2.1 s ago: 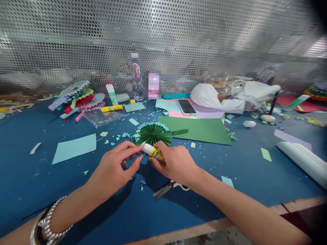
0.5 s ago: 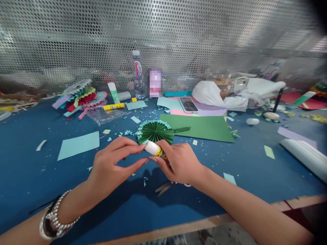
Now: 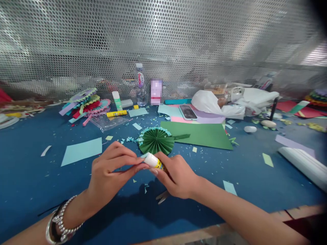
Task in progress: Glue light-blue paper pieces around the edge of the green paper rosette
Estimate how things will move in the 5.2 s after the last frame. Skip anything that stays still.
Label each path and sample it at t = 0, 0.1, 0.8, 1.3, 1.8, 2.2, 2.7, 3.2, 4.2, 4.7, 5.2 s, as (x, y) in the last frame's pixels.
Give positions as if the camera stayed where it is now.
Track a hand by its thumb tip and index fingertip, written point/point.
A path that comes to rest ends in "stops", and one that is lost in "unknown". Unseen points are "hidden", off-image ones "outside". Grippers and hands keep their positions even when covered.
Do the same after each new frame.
yellow and white glue stick: (156, 163) (157, 163) (156, 176) (154, 175) (152, 164) (150, 167) (154, 164) (157, 163) (157, 164) (155, 169) (154, 172)
small light-blue paper flower: (144, 156) (144, 156) (143, 158) (141, 156) (139, 152) (143, 152) (147, 151) (147, 148) (144, 154) (141, 160) (141, 164)
left hand: (142, 165)/(142, 165) (142, 165)/(142, 166) (143, 163)/(141, 165) (140, 160)/(138, 163) (136, 153)/(133, 160) (140, 155)/(142, 156) (137, 166)/(146, 154) (145, 171)/(146, 152) (136, 160)/(146, 148) (138, 161)/(136, 167) (136, 163)/(137, 169)
right hand: (152, 172)/(155, 168) (151, 172)/(154, 169) (152, 175)/(145, 178) (149, 173)/(147, 178) (148, 170)/(152, 171) (145, 177)/(149, 172) (147, 172)/(150, 171) (150, 170)/(153, 165) (151, 173)/(153, 163) (150, 180)/(151, 167) (150, 184)/(149, 170)

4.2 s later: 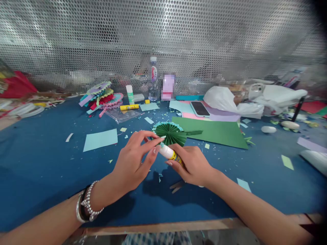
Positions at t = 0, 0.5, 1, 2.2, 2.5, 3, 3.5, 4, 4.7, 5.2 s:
yellow and white glue stick: (172, 155) (171, 160) (170, 162) (183, 155) (185, 153) (186, 149) (188, 144) (195, 128) (195, 134) (200, 134)
green pleated paper rosette: (170, 133) (170, 133) (170, 133) (170, 133) (170, 133) (170, 133) (170, 133) (170, 133) (163, 130) (159, 128)
small light-blue paper flower: (162, 144) (159, 149) (159, 153) (165, 157) (164, 156) (165, 156) (167, 149) (184, 131) (180, 132) (183, 130)
left hand: (155, 149)/(164, 138) (157, 150)/(154, 156) (155, 152)/(155, 158) (159, 155)/(160, 165) (158, 156)/(161, 165) (157, 157)/(161, 164) (154, 147)/(158, 152) (154, 146)/(151, 144) (152, 135)/(155, 135) (155, 135)/(158, 132)
right hand: (168, 162)/(168, 154) (167, 168)/(166, 157) (167, 172)/(165, 160) (168, 163)/(169, 153) (170, 161)/(170, 155) (169, 158)/(170, 157) (172, 151)/(174, 151) (185, 128)/(186, 129) (183, 130)/(184, 130) (186, 129)/(186, 131)

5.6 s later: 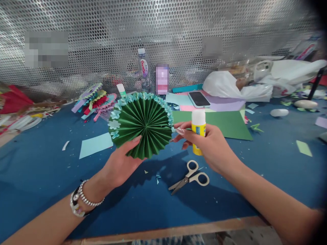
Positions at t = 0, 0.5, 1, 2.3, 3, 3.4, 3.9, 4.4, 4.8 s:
yellow and white glue stick: (199, 133) (198, 133) (195, 134) (190, 136) (190, 135) (192, 135) (189, 138) (192, 140) (192, 147)
green pleated paper rosette: (145, 126) (145, 127) (145, 128) (146, 129) (147, 130) (148, 130) (145, 130) (139, 129) (134, 128)
small light-blue paper flower: (174, 129) (174, 130) (173, 130) (172, 125) (174, 131) (176, 129) (174, 133) (173, 140) (171, 138)
left hand: (138, 138)/(145, 133) (137, 135)/(143, 131) (137, 136)/(142, 131) (140, 138)/(144, 130) (140, 141)/(146, 134) (141, 141)/(146, 136) (157, 163)/(162, 150) (153, 146)/(155, 134) (150, 144)/(156, 141)
right hand: (180, 129)/(178, 131) (183, 134)/(181, 132) (183, 135)/(181, 132) (176, 139)/(176, 127) (179, 136)/(180, 131) (184, 137)/(181, 133) (181, 140)/(179, 136) (178, 140)/(178, 135) (181, 148)/(175, 143)

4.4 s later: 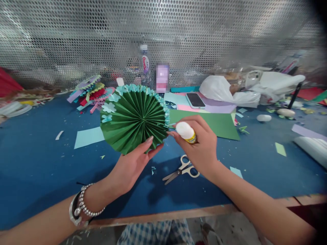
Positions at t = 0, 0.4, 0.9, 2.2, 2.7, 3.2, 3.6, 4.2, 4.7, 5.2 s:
yellow and white glue stick: (188, 133) (187, 140) (184, 139) (182, 134) (185, 123) (179, 128) (174, 135) (166, 145) (164, 146) (162, 147)
green pleated paper rosette: (141, 120) (136, 118) (136, 118) (133, 115) (158, 111) (163, 117) stops
small light-blue paper flower: (170, 133) (169, 130) (167, 134) (157, 127) hidden hidden hidden hidden hidden hidden
small light-blue paper flower: hidden hidden hidden hidden hidden hidden (129, 128) (136, 127) (156, 138) (154, 137)
left hand: (152, 137)/(155, 126) (149, 135)/(155, 132) (148, 136)/(153, 130) (141, 131)/(149, 124) (121, 114)/(127, 109) (126, 128)/(127, 127) (127, 132)/(128, 131) (134, 127)/(135, 128) (151, 148)/(157, 141) (151, 150)/(155, 143)
right hand: (175, 133)/(176, 129) (177, 141)/(172, 135) (174, 141)/(169, 135) (177, 135)/(172, 127) (183, 126)/(185, 128) (176, 130)/(178, 124) (172, 138)/(172, 133) (166, 148)/(164, 142) (160, 152)/(162, 152) (160, 152)/(161, 150)

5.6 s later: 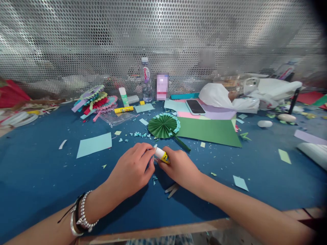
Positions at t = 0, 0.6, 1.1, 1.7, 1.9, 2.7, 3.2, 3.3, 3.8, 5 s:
yellow and white glue stick: (162, 156) (163, 155) (166, 157) (166, 157) (166, 155) (166, 156) (165, 157) (166, 158) (166, 157) (168, 153)
small light-blue paper flower: (155, 146) (156, 146) (156, 150) (158, 148) (158, 150) (157, 150) (155, 150) (154, 150) (156, 151) (162, 142)
left hand: (151, 161)/(157, 153) (149, 159)/(158, 150) (154, 160)/(160, 145) (159, 164)/(159, 151) (157, 157)/(154, 139) (155, 156)/(156, 156) (155, 151)/(154, 151) (155, 151)/(153, 150) (154, 150)/(154, 148) (156, 160)/(163, 146)

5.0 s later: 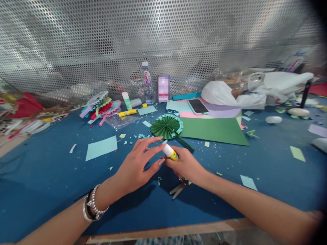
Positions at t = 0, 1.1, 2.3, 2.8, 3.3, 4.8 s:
yellow and white glue stick: (172, 153) (169, 157) (193, 128) (200, 137) (215, 154) (215, 154)
green pleated paper rosette: (167, 126) (167, 126) (167, 126) (167, 126) (167, 126) (147, 119)
small light-blue paper flower: (165, 143) (160, 150) (149, 141) (153, 145) (160, 148) (161, 147)
left hand: (159, 161)/(166, 147) (153, 155)/(158, 152) (147, 142)/(151, 142) (149, 145)/(155, 148) (154, 149)/(160, 154) (159, 148)/(160, 144)
right hand: (167, 162)/(163, 158) (166, 164)/(166, 163) (192, 124)/(199, 116) (173, 146)/(170, 145) (168, 149)/(165, 147) (162, 164)/(162, 151)

